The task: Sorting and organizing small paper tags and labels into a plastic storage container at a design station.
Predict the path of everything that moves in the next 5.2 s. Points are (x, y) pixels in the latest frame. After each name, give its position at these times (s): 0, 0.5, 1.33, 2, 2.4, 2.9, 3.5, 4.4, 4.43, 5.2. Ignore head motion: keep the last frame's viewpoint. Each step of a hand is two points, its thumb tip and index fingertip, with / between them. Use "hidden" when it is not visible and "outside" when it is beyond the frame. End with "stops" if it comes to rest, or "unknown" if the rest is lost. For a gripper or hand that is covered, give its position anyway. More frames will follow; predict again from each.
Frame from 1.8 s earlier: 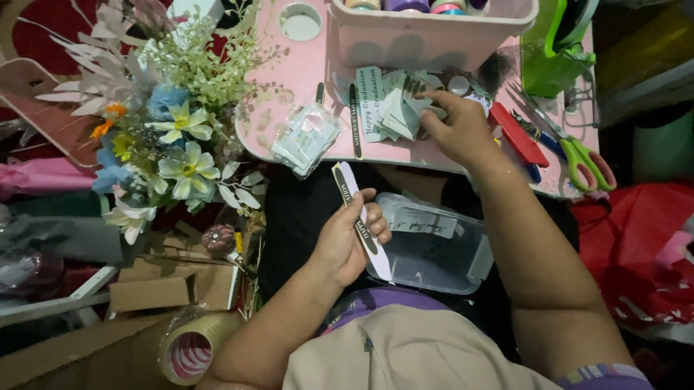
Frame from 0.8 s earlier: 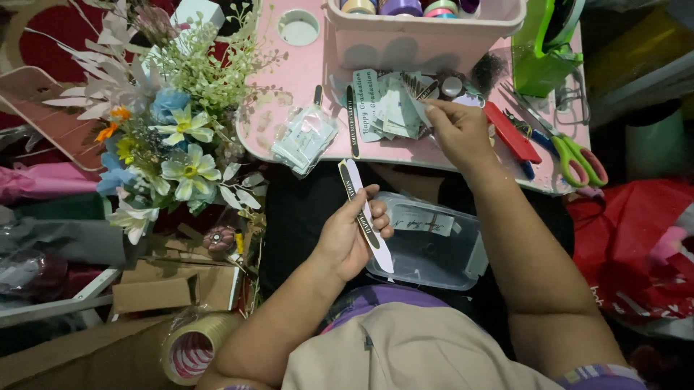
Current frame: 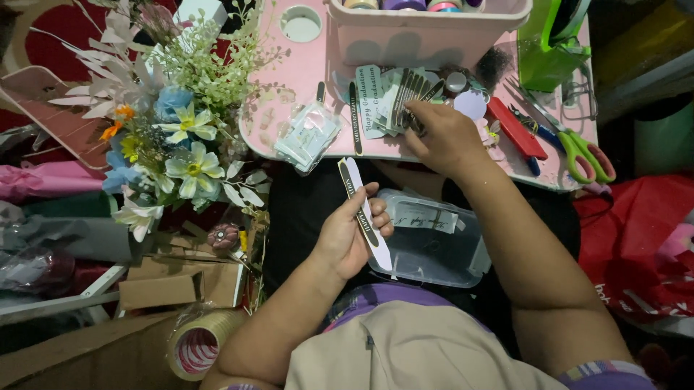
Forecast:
bunch of long black and white labels: (364, 213) (363, 213) (366, 213) (325, 204) (329, 199) (314, 195) (308, 191) (370, 190) stops
left hand: (364, 189)/(376, 188) (364, 188)/(375, 188) (352, 184)/(393, 180) (329, 188)/(343, 175) (324, 172)/(349, 167) (318, 178)/(324, 162) (314, 178)/(321, 159) (381, 181)/(388, 166) (382, 181)/(390, 165) (390, 179)/(399, 166)
right hand: (407, 133)/(405, 104) (433, 109)/(422, 92) (385, 262)/(366, 249) (359, 163)/(357, 145) (345, 186)/(340, 181) (323, 106)/(310, 93) (402, 132)/(414, 106) (448, 130)/(446, 131) (451, 136)/(449, 135) (427, 210)/(419, 179)

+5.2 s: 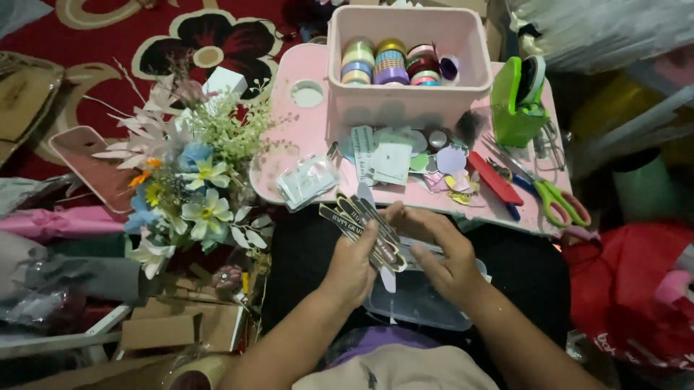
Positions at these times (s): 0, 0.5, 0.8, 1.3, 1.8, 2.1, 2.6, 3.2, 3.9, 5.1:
bunch of long black and white labels: (365, 230) (361, 234) (369, 234) (399, 231) (393, 236) (394, 234) (392, 234) (401, 231) (350, 207) (426, 291)
left hand: (379, 221)/(389, 210) (380, 229)/(391, 212) (384, 232)/(397, 223) (405, 237)/(411, 238) (401, 244)/(400, 235) (404, 245)/(404, 237) (403, 238)/(403, 234) (416, 235)/(409, 235) (364, 210)/(355, 215) (396, 288)/(400, 285)
right hand: (412, 247)/(404, 220) (382, 254)/(388, 231) (380, 257)/(380, 244) (401, 245)/(403, 240) (407, 262)/(401, 242) (406, 257)/(416, 228) (408, 263)/(424, 231) (413, 261)/(428, 230) (402, 291)/(412, 248) (513, 267)/(522, 252)

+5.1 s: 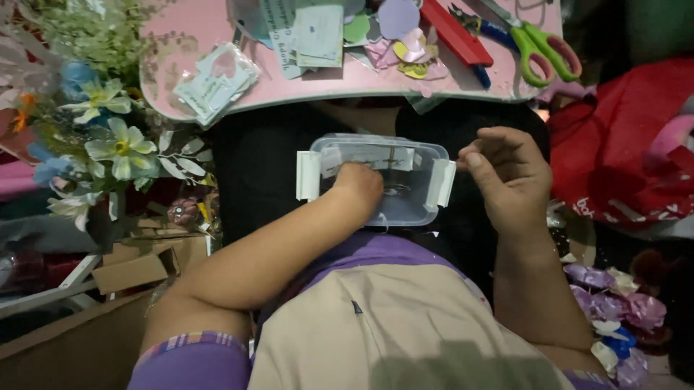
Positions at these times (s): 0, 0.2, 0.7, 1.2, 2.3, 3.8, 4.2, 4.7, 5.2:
bunch of long black and white labels: (390, 191) (398, 188) (392, 182) (326, 194) stops
stack of pale greeting cards: (319, 35) (319, 35) (319, 35) (316, 37) (317, 19) (370, 145) (366, 150) (364, 154) (361, 154)
small printed greeting card: hidden hidden hidden hidden hidden (398, 133) (401, 129) (417, 133) hidden
left hand: (361, 191)/(365, 188) (366, 189)/(373, 184) (363, 185)/(370, 185) (320, 48)/(293, 30) (313, 23)/(316, 12) (362, 150)/(381, 134) (352, 147)/(383, 144) (348, 142)/(384, 140) (337, 142)/(385, 141)
right hand: (469, 152)/(480, 131) (471, 155)/(480, 133) (464, 153)/(471, 135) (433, 132)/(437, 117) (426, 141)/(427, 124) (410, 143)/(404, 130) (419, 139)/(417, 127) (435, 145)/(446, 126) (358, 200)/(364, 175)

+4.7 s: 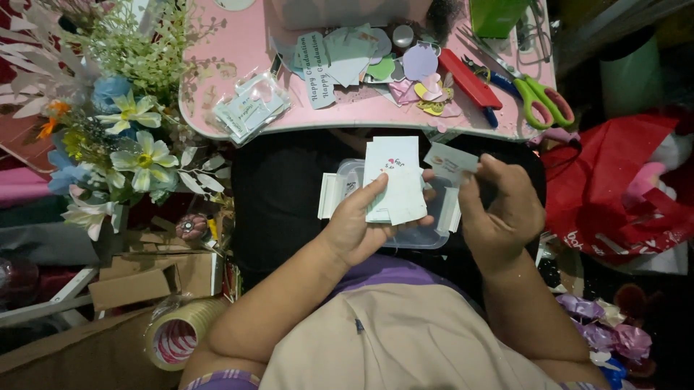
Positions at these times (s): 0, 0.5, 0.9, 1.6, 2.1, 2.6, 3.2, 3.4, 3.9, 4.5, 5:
stack of pale greeting cards: (393, 180) (391, 180) (393, 181) (384, 172) (374, 173) (387, 188) (392, 191) (399, 199) (404, 207) (402, 207) (390, 201)
small printed greeting card: (452, 163) hidden hidden (422, 185) (422, 191) (431, 189) (416, 186) hidden hidden hidden hidden
left hand: (390, 167)/(420, 167) (381, 167)/(421, 168) (381, 173)/(412, 175) (395, 180)/(405, 161) (387, 178)/(392, 158) (396, 186)/(410, 172) (388, 182)/(420, 175) (397, 189)/(426, 185) (408, 201)/(423, 196) (393, 188)/(405, 160) (382, 181)/(413, 163)
right hand: (468, 174)/(480, 159) (397, 219)/(406, 196) (405, 211)/(415, 172) (415, 202)/(431, 166) (413, 206)/(427, 173) (420, 202)/(426, 189) (419, 186)/(426, 147) (416, 183)/(417, 149) (394, 252)/(405, 163) (401, 236)/(409, 176) (400, 213)/(406, 174)

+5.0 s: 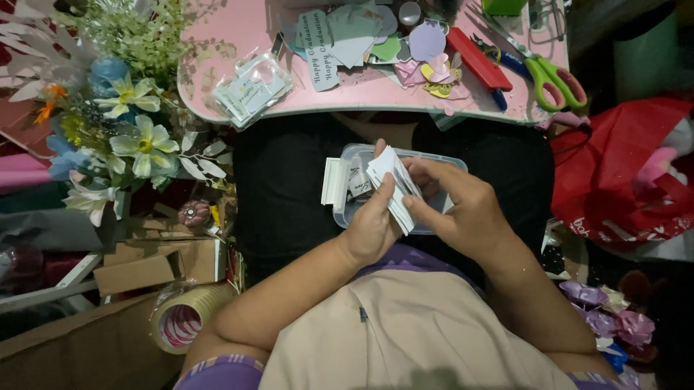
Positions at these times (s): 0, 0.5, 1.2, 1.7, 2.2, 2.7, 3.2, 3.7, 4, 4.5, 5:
stack of pale greeting cards: (395, 188) (394, 190) (396, 193) (396, 193) (389, 187) (392, 193) (410, 180) (402, 197) (401, 200) stops
small printed greeting card: hidden hidden hidden (415, 173) (439, 171) (411, 186) (472, 159) (419, 180) (401, 187) hidden hidden
left hand: (387, 167)/(418, 149) (384, 169)/(420, 155) (385, 167)/(420, 156) (388, 166)/(406, 149) (382, 173)/(381, 142) (381, 172)/(386, 145) (409, 193)/(368, 141) (396, 188)/(409, 163) (373, 161)/(407, 146) (380, 159)/(424, 153) (417, 202)/(409, 146)
right hand: (405, 200)/(411, 160) (410, 193)/(415, 149) (413, 190)/(419, 148) (417, 188)/(420, 149) (446, 176)/(442, 140) (415, 191)/(408, 144) (470, 166)/(497, 116) (412, 195)/(428, 166) (399, 203)/(411, 165) (395, 247)/(402, 162) (415, 217)/(425, 147)

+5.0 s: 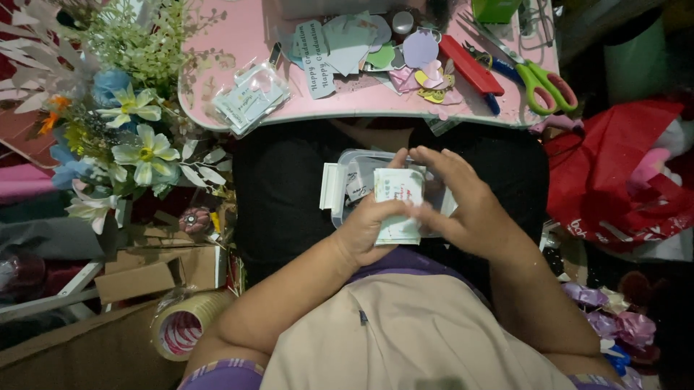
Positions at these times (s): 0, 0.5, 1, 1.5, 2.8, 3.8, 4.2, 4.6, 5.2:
stack of pale greeting cards: (398, 206) (415, 220) (416, 208) (411, 199) (171, 139) (199, 126) (195, 130) (183, 135) (197, 131)
pale blue Happy Graduation label: (316, 44) (316, 44) (316, 44) (316, 44) (316, 44) (316, 44) (310, 38) (303, 24) (291, 1)
left hand: (413, 205)/(405, 150) (421, 234)/(408, 165) (420, 217)/(418, 174) (409, 203)/(411, 192) (184, 145)/(161, 123) (210, 133)/(200, 117) (206, 137)/(195, 120) (197, 143)/(181, 129) (204, 140)/(195, 128)
right hand: (411, 219)/(419, 150) (421, 220)/(422, 153) (420, 208)/(429, 164) (423, 195)/(434, 157) (358, 116)/(361, 98) (322, 65)/(317, 65) (316, 63)/(301, 48) (253, 51)/(264, 14) (276, 13)/outside

